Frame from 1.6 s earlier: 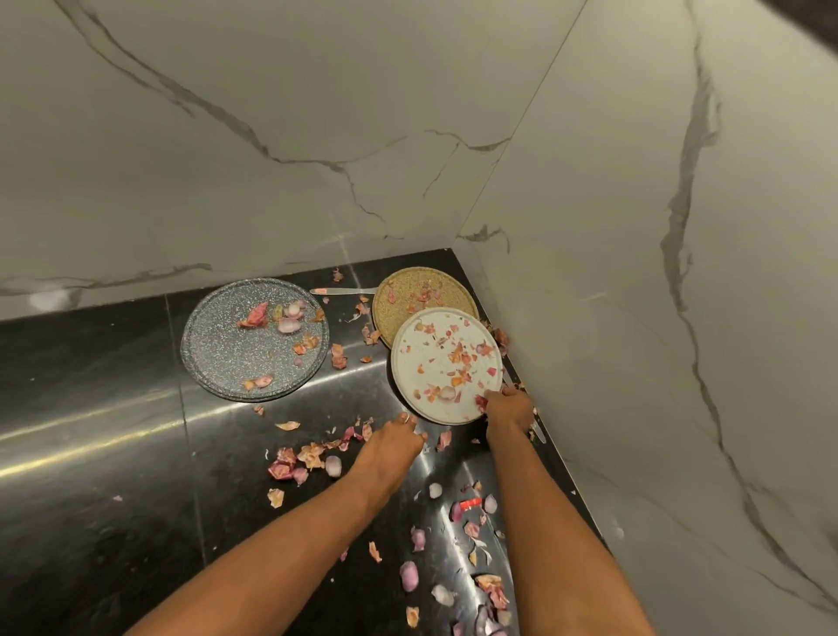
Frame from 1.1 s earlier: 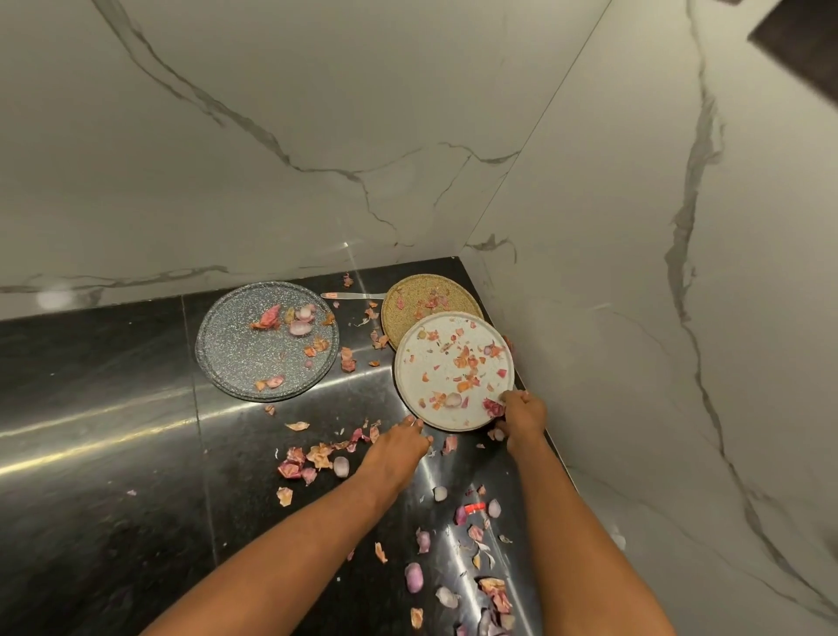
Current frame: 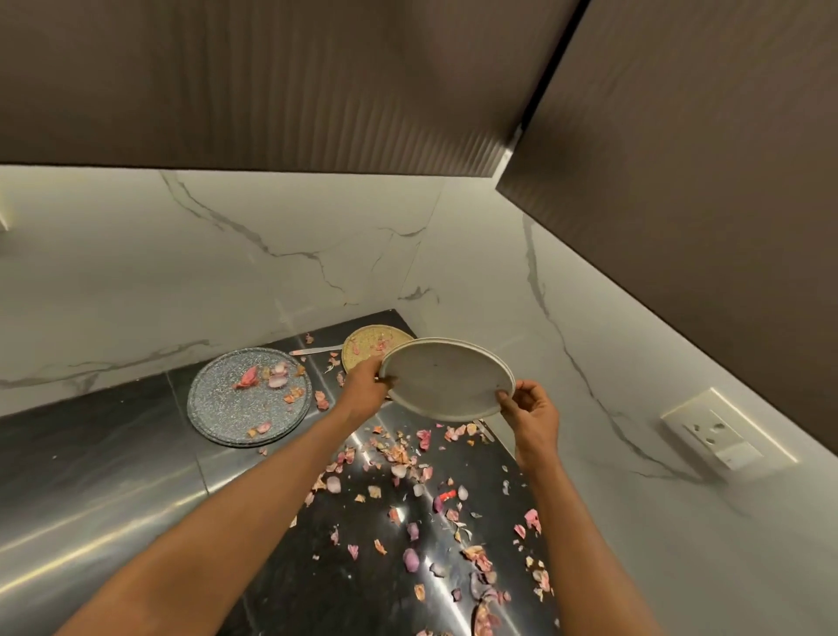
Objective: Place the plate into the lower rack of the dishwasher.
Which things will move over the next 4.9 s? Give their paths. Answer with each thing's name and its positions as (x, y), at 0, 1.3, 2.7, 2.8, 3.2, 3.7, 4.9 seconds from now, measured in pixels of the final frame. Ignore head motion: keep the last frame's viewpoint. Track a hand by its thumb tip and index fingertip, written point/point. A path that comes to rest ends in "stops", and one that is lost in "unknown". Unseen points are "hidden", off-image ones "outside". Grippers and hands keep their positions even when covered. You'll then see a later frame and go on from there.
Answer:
white plate: (446, 380) outside hidden hidden hidden outside outside
left hand: (393, 383)/(397, 364) (532, 634)/outside outside outside outside outside outside
right hand: (497, 398)/(506, 392) outside unknown

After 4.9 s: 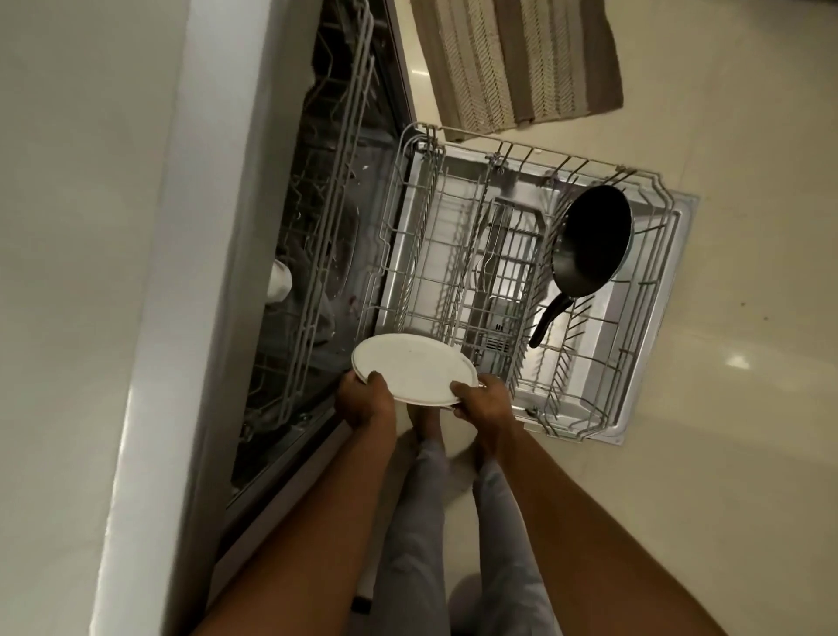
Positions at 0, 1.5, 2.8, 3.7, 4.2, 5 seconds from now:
left hand: (376, 377)/(366, 372) (411, 404)/(409, 388) outside unknown
right hand: (453, 387)/(462, 380) (488, 406)/(479, 407) outside unknown

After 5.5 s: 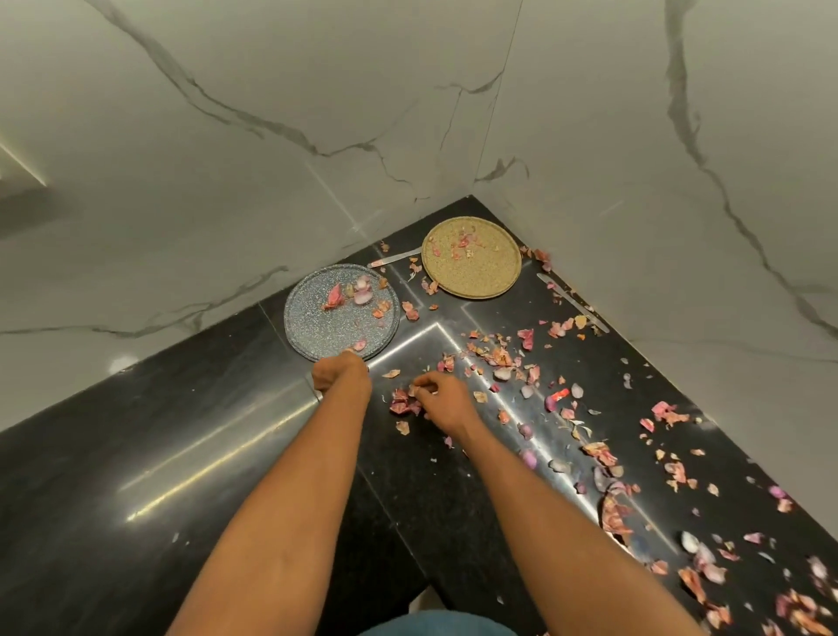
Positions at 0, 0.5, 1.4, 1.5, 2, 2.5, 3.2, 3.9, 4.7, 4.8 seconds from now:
grey speckled plate: (342, 313) (342, 310) (401, 289) (413, 292) (483, 350) (521, 355) (588, 551) outside outside outside
left hand: (346, 359)/(338, 366) (346, 347)/(335, 356) (353, 341)/(362, 312) (359, 346)/(370, 310) (442, 376)/(435, 348) (465, 383)/(473, 368) (533, 565)/(536, 557) outside outside outside
right hand: (415, 391)/(412, 387) (443, 385)/(433, 381) (486, 399)/(474, 395) (493, 398)/(480, 394) (487, 388)/(502, 371) (540, 443)/(529, 435) outside outside outside outside

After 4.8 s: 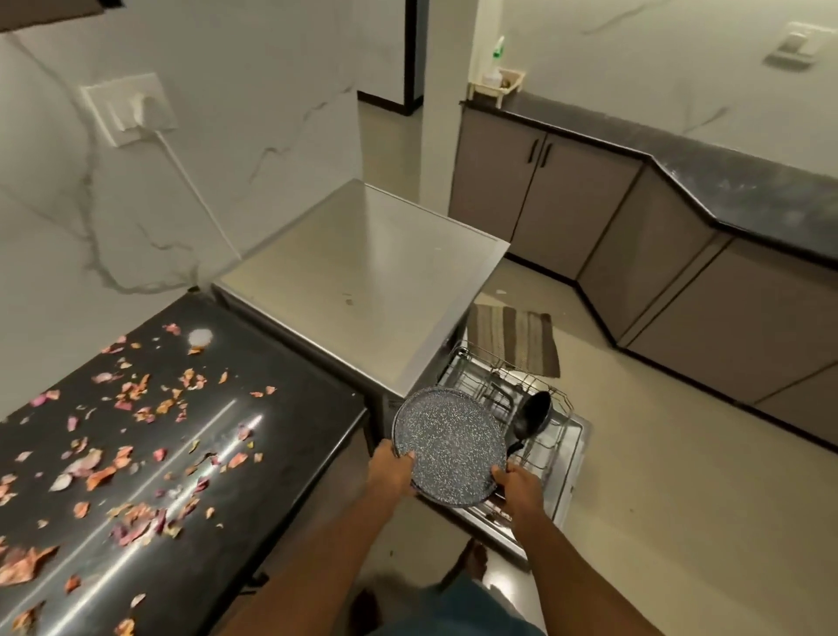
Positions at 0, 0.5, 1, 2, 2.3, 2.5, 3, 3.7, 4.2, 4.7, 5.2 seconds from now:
grey speckled plate: (449, 446) (496, 437) (482, 447) (441, 428) (442, 424) (443, 424) (446, 418) (447, 422) (447, 422) hidden hidden
left hand: (410, 456)/(405, 453) (461, 445)/(455, 445) (443, 457)/(439, 458) (417, 424)/(414, 427) (417, 418)/(418, 423) (417, 425)/(414, 430) (425, 424)/(422, 427) (486, 407)/(485, 403) (464, 346)/(459, 349) (300, 361)/(302, 362) (10, 490)/(22, 501)
right hand: (491, 478)/(488, 477) (536, 467)/(532, 467) (512, 466)/(521, 466) (458, 448)/(463, 456) (459, 439)/(460, 451) (462, 443)/(468, 450) (466, 439)/(465, 442) (507, 424)/(503, 425) (501, 366)/(500, 373) (357, 353)/(363, 357) (109, 444)/(134, 441)

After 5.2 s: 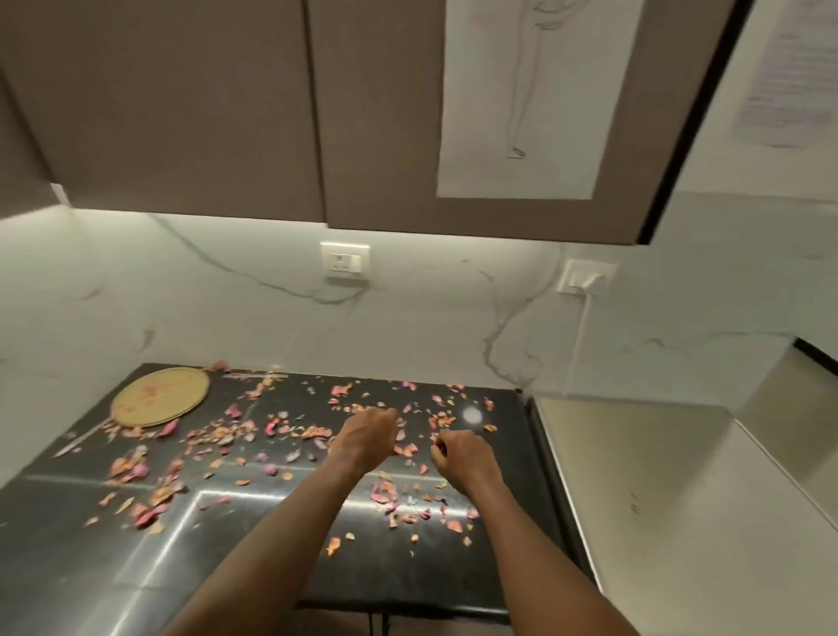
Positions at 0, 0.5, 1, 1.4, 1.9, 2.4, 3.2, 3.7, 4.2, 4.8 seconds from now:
yellow speckled plate: (160, 396) (160, 396) (160, 396) (160, 396) (160, 396) (161, 393) (182, 393) (230, 384) (297, 379) (321, 378)
left hand: (392, 421)/(388, 430) (296, 403)/(291, 416) (213, 436)/(213, 450) (158, 431)/(163, 442) (145, 434)/(157, 435) (148, 412)/(143, 425) (172, 414)/(176, 418) (215, 427)/(215, 438) (226, 420)/(227, 415) (252, 406)/(276, 393)
right hand: (434, 441)/(441, 451) (341, 409)/(347, 415) (262, 415)/(269, 422) (212, 407)/(219, 413) (191, 419)/(191, 426) (197, 420)/(190, 422) (214, 387)/(212, 403) (256, 380)/(255, 385) (332, 377)/(331, 379) (366, 376)/(358, 374)

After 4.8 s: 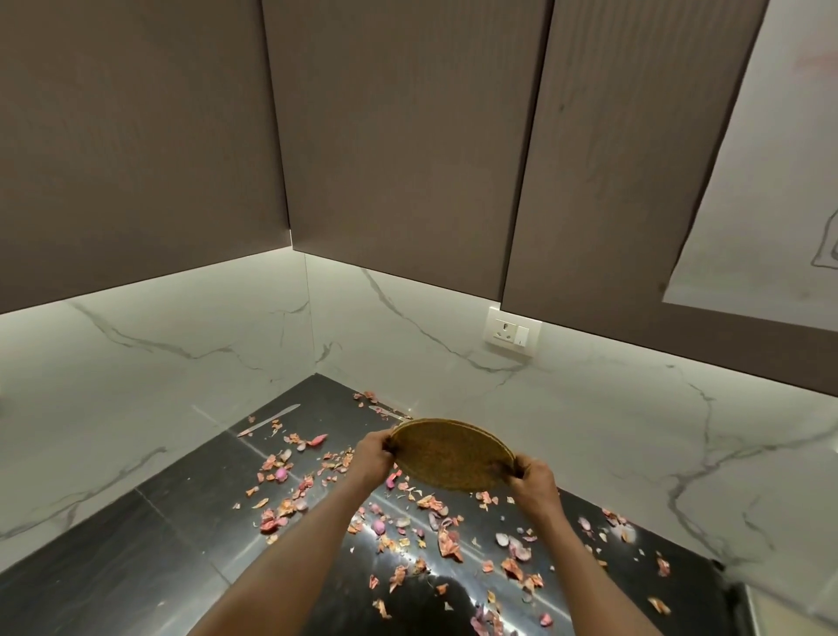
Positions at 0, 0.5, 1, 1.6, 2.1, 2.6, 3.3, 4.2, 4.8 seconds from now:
yellow speckled plate: (452, 455) (520, 521) outside outside hidden hidden outside outside outside
left hand: (378, 463)/(404, 458) (445, 511)/(462, 510) outside outside outside outside outside outside outside
right hand: (503, 476)/(494, 471) (577, 561)/(578, 562) outside outside unknown

